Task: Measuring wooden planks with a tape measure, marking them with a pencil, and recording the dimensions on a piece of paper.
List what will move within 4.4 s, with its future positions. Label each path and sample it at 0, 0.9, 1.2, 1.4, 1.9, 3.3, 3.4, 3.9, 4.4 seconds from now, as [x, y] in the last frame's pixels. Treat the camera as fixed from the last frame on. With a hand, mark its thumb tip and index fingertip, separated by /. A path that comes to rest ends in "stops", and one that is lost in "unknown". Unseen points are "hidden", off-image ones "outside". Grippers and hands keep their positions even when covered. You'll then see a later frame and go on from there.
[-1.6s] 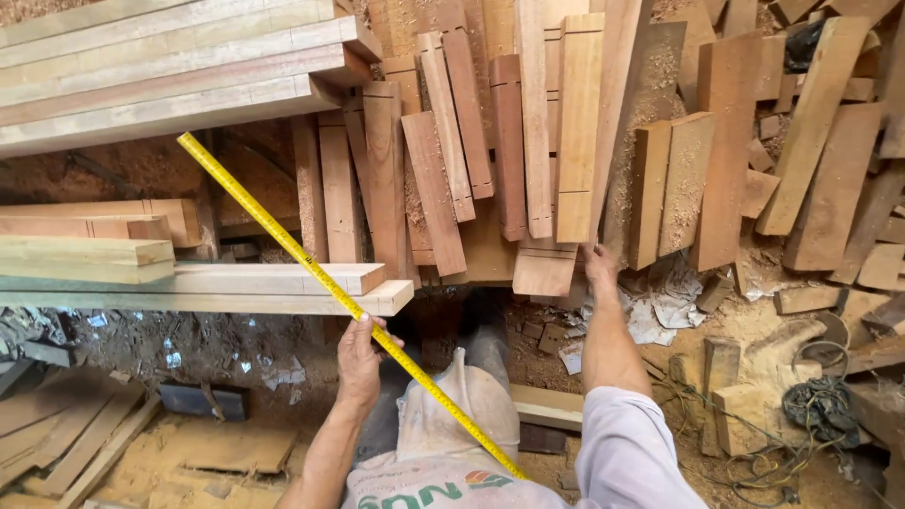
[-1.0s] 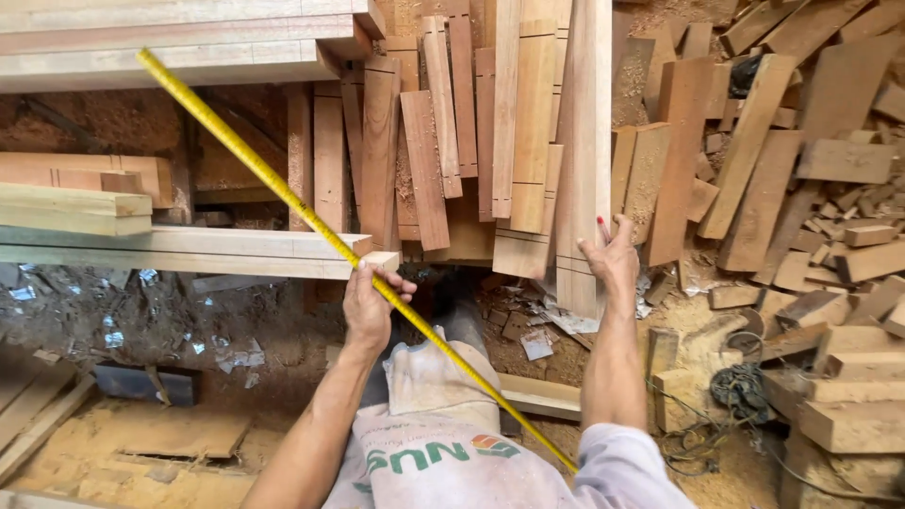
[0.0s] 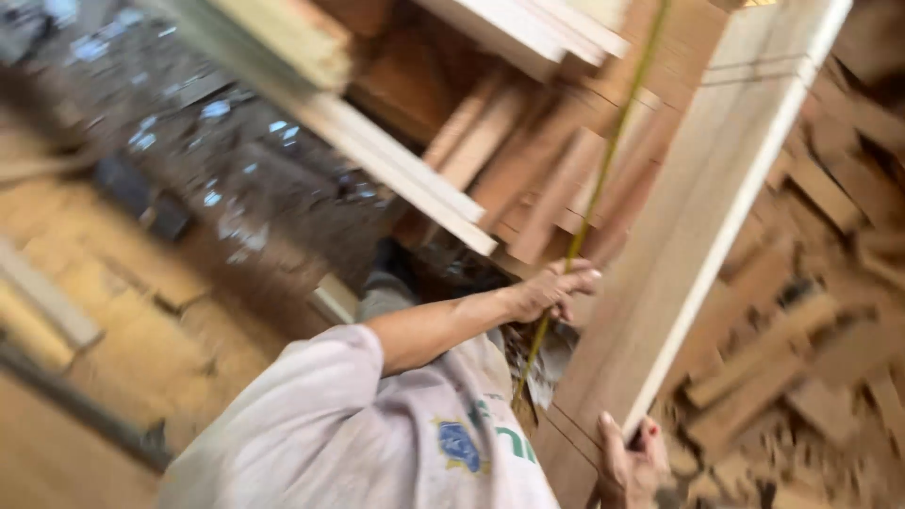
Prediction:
yellow measuring tape blade: [594, 205] [247, 159] [280, 140] [250, 138] [119, 89] [309, 117] [305, 114] [297, 112] [291, 104]
wide pale wooden plank with marked lines: [686, 247] [327, 135] [334, 116] stops
red pen: [639, 433] [359, 174] [368, 149] [368, 146] [257, 181] [359, 140] stops
left hand: [593, 273]/[588, 266] [271, 155]/[282, 166] [288, 132]/[310, 147] [257, 126]/[281, 141] [160, 89]/[195, 108] [183, 19]/outside [180, 15]/outside [178, 11]/outside [168, 9]/outside
right hand: [608, 416]/[619, 431] [342, 200]/[358, 198] [341, 166]/[379, 154] [352, 157]/[367, 135] [248, 185]/[258, 184] [353, 139]/[352, 141] stops

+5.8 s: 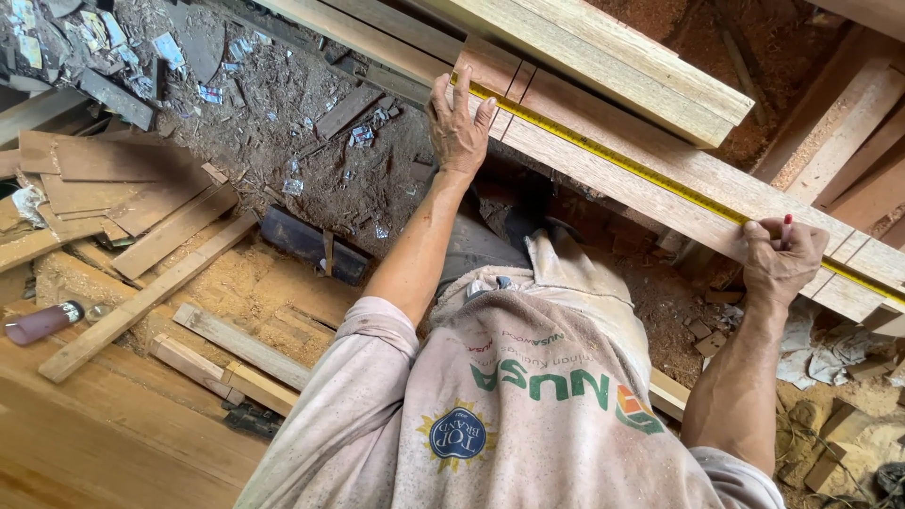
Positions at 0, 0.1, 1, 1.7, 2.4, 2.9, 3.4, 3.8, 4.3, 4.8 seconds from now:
yellow measuring tape blade: [700, 199] [700, 198] [703, 200] [692, 195] [682, 192] [675, 189] [673, 188] [679, 192] [751, 224] [790, 255]
red pen: [786, 228] [785, 226] [790, 225] [785, 227] [770, 221] [769, 217] [769, 216] [771, 217] [772, 217] [853, 265]
right hand: [758, 222]/[764, 228] [759, 222]/[764, 227] [755, 225]/[765, 228] [757, 222]/[764, 227] [751, 216]/[759, 225] [750, 220]/[757, 225] [747, 220]/[756, 223] [750, 219]/[752, 219] [764, 229]/[766, 232] [846, 279]/[842, 277]

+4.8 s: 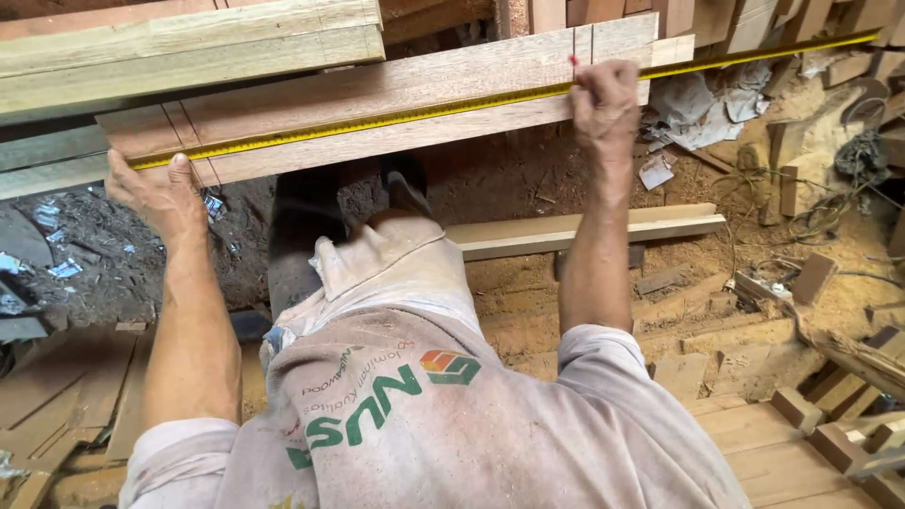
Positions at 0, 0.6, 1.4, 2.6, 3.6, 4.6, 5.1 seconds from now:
yellow measuring tape blade: [523, 96] [540, 89] [524, 94] [510, 97] [495, 101] [441, 102] [441, 102]
red pen: [575, 66] [609, 64] [614, 68] [611, 66] [609, 64] [321, 266] [324, 212]
left hand: [179, 150]/[106, 151] [177, 152]/[107, 152] [178, 144]/[111, 150] [182, 149]/[116, 151] [190, 150]/[113, 153] [228, 286]/[208, 286] [246, 367]/[255, 366]
right hand: [580, 83]/[575, 85] [599, 82]/[599, 80] [591, 81]/[598, 77] [587, 87]/[598, 78] [583, 87]/[598, 75] [329, 273]/[335, 264] [317, 231]/[336, 220]

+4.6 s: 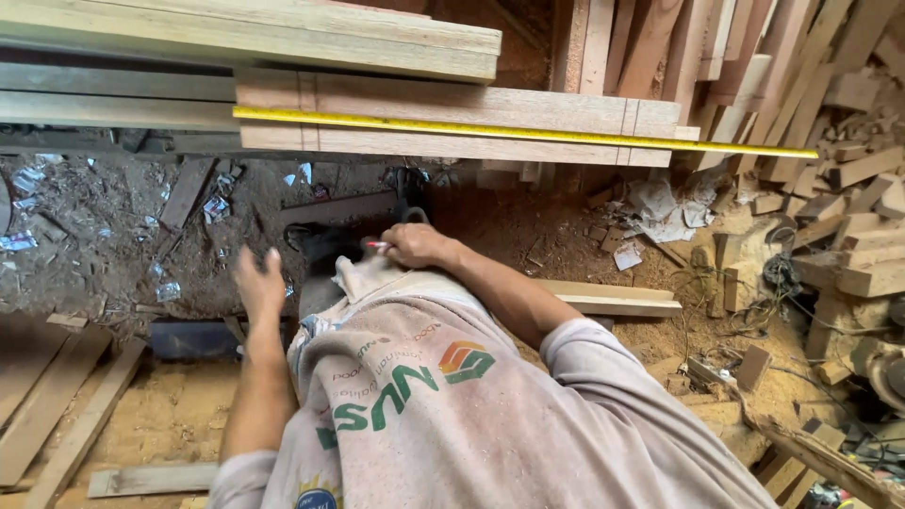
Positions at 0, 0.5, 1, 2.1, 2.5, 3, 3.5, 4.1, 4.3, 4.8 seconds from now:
red pen: [379, 246] [371, 210] [129, 205] outside outside outside outside outside outside outside
left hand: [274, 253]/[246, 252] [235, 358]/[238, 364] [153, 333]/[160, 336] outside outside outside outside outside outside outside
right hand: [387, 252]/[390, 248] [361, 226]/[377, 222] [106, 222]/[145, 223] outside outside outside outside outside outside outside

